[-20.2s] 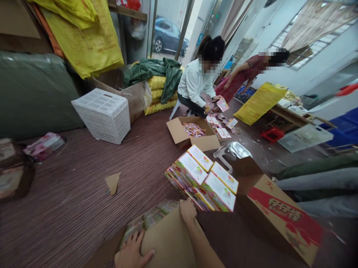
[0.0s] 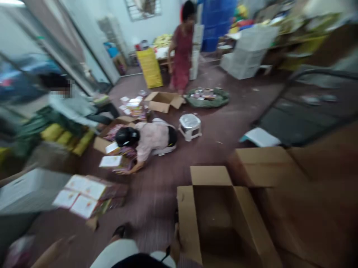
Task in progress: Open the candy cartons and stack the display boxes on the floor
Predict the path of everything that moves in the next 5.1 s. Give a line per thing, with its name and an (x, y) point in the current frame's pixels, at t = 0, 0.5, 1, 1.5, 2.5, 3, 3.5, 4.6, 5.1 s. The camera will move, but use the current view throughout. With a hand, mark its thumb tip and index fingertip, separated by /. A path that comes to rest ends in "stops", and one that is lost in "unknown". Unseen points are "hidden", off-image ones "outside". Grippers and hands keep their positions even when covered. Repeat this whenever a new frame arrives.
small utility knife: hidden (119, 205) (77, 188) (101, 172) hidden hidden (102, 176) (93, 175) (87, 175)

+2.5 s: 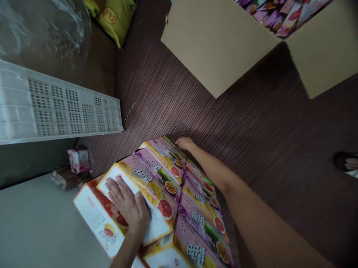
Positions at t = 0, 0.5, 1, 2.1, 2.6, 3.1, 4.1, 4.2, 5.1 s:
small utility knife: hidden hidden (177, 146) (167, 155) (155, 168) (217, 174) hidden hidden hidden
left hand: (137, 190)/(117, 178) (138, 190)/(117, 178) (138, 190)/(117, 178) (138, 191)/(115, 179) (138, 191)/(116, 179) (148, 220)/(120, 203) outside/(180, 260) outside/(180, 260) outside/(181, 263)
right hand: (181, 148)/(180, 148) (174, 148)/(175, 148) (169, 150)/(175, 148) (173, 164)/(174, 163) (160, 178)/(165, 180) (220, 182)/(218, 185) (218, 196)/(218, 195) (223, 200)/(224, 200) (226, 232)/(228, 229)

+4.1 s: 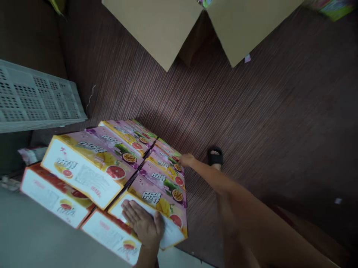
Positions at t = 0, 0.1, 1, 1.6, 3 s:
left hand: (155, 209)/(131, 203) (155, 209)/(131, 203) (156, 212)/(131, 205) (155, 212)/(131, 204) outside/(127, 240)
right hand: (179, 162)/(179, 162) (182, 164)/(183, 164) (178, 183)/(182, 182) (179, 201)/(182, 200) outside

